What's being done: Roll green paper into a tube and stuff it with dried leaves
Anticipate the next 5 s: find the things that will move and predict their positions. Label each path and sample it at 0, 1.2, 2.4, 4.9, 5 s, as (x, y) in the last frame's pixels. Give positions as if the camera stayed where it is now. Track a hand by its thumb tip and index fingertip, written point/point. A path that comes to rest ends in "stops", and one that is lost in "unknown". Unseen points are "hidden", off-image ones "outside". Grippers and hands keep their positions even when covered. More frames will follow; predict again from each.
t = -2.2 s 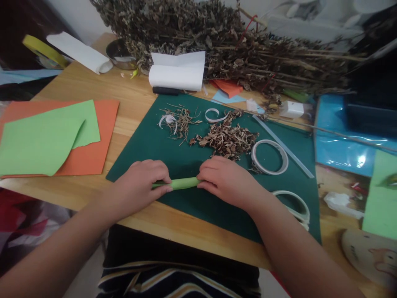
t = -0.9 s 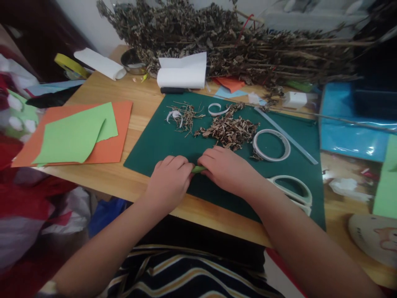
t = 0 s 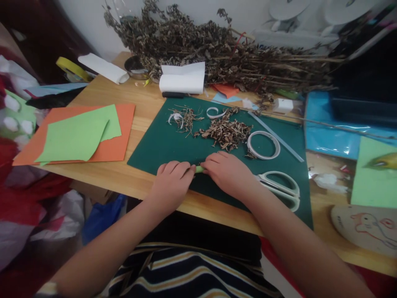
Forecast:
green paper tube: (198, 169) (197, 176) (209, 149) (218, 177) (190, 118)
left hand: (191, 175)/(194, 169) (191, 179)/(186, 178) (199, 156)/(194, 149) (230, 170)/(216, 167) (210, 136)/(203, 139)
right hand: (206, 170)/(205, 170) (205, 178)/(206, 178) (219, 154)/(216, 147) (256, 182)/(230, 150) (269, 144)/(254, 121)

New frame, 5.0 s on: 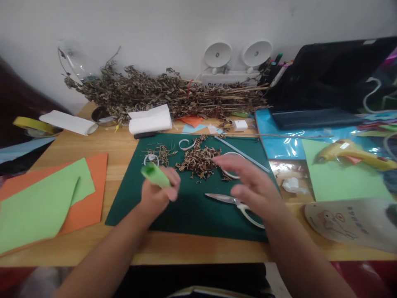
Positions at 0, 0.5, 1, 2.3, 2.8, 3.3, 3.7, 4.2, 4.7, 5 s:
green paper tube: (158, 177) (149, 165) (180, 198) (191, 194) (188, 195) (189, 196) (187, 196) (188, 194) (179, 184) (182, 185)
small white curled tape strip: (186, 144) (186, 144) (198, 146) hidden hidden hidden hidden hidden (206, 166) (206, 166)
sprig of dried leaves: (200, 140) (200, 140) (206, 137) (224, 131) (193, 175) (186, 184) (190, 189) (206, 159) hidden hidden
left hand: (177, 194)/(176, 189) (159, 159)/(158, 164) (184, 216)/(187, 214) (190, 205)/(192, 209) (189, 207)/(193, 208) (189, 208)/(194, 208) (188, 207)/(195, 208) (187, 207)/(192, 208) (180, 195)/(187, 196) (182, 198)/(188, 197)
right hand: (226, 192)/(212, 167) (207, 143)/(206, 136) (202, 138)/(204, 134) (222, 135)/(221, 127) (194, 176)/(187, 170) (195, 180)/(182, 181) (195, 188)/(183, 188) (200, 155)/(200, 153) (220, 200)/(216, 190) (223, 241)/(222, 242)

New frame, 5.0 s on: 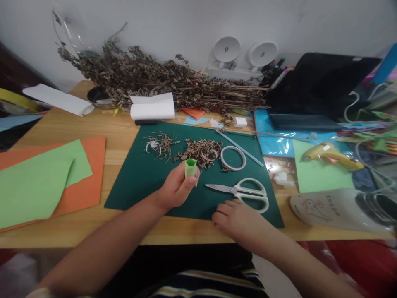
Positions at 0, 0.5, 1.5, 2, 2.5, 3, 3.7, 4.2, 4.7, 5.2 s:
green paper tube: (190, 169) (211, 201) (210, 206) (212, 208) (207, 192) (206, 191) (195, 182) (189, 184) stops
small white curled tape strip: (210, 155) (210, 155) (210, 155) (210, 155) (207, 155) (239, 122) hidden hidden hidden hidden
clump of dried leaves: hidden hidden hidden hidden hidden hidden (218, 154) (222, 142) (215, 146) (217, 143)
small dried leaf fragment: (216, 225) (254, 207) (210, 205) hidden hidden hidden hidden hidden hidden hidden
left hand: (192, 179)/(195, 181) (211, 214)/(211, 207) (212, 222)/(213, 209) (212, 223)/(212, 209) (206, 206)/(205, 202) (206, 205)/(205, 203) (202, 193)/(200, 188) (196, 191)/(199, 189) stops
right hand: (221, 224)/(220, 225) (243, 206)/(243, 212) (227, 222)/(217, 216) (232, 225)/(223, 218) (215, 158)/(214, 160) (240, 125)/(236, 130) (215, 159)/(215, 150) (217, 146)/(215, 141) (216, 148)/(204, 146) (218, 143)/(212, 142)

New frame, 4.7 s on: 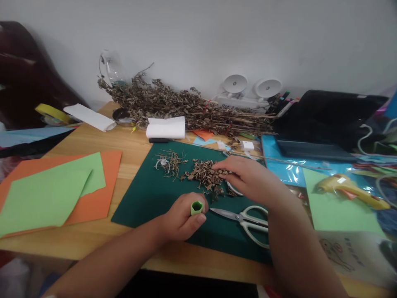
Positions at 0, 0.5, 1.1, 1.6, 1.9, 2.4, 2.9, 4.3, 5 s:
green paper tube: (197, 209) (197, 210) (199, 211) (198, 213) stops
clump of dried leaves: (222, 171) (224, 168) (226, 172) (212, 203) (213, 215) (211, 211) (207, 213) (199, 207) (200, 208)
left hand: (203, 218)/(204, 216) (203, 219)/(203, 216) (204, 220)/(204, 218) (207, 223)/(206, 221) (209, 226)/(211, 220) (208, 225)/(211, 218) (209, 227)/(208, 223) (207, 222)/(209, 218) (208, 223)/(210, 219)
right hand: (223, 173)/(212, 170) (225, 169)/(219, 167) (217, 175)/(210, 173) (212, 205)/(206, 212) (213, 215)/(205, 222) (212, 211)/(194, 213) (213, 210)/(207, 217) (205, 224)/(203, 215) (212, 216)/(203, 219)

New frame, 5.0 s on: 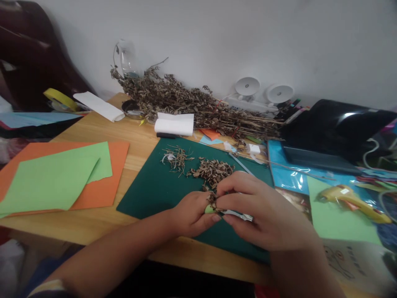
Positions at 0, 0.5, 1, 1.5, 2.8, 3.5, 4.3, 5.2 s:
right hand: (226, 211)/(216, 213) (229, 203)/(218, 207) (229, 204)/(228, 209) (224, 209)/(227, 217) (236, 219)/(227, 213) (224, 210)/(218, 208) (224, 218)/(221, 214) (225, 219)/(218, 211)

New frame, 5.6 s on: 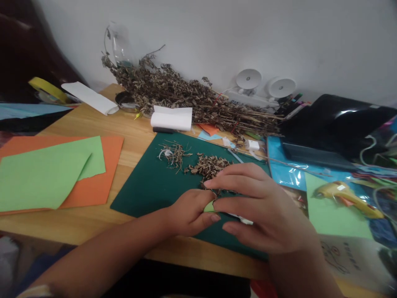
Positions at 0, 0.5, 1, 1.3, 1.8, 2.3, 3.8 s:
right hand: (223, 220)/(218, 214) (243, 216)/(231, 212) (221, 226)/(216, 218) (242, 210)/(234, 208) (229, 203)/(229, 211) (225, 206)/(219, 211) (233, 161)/(225, 161)

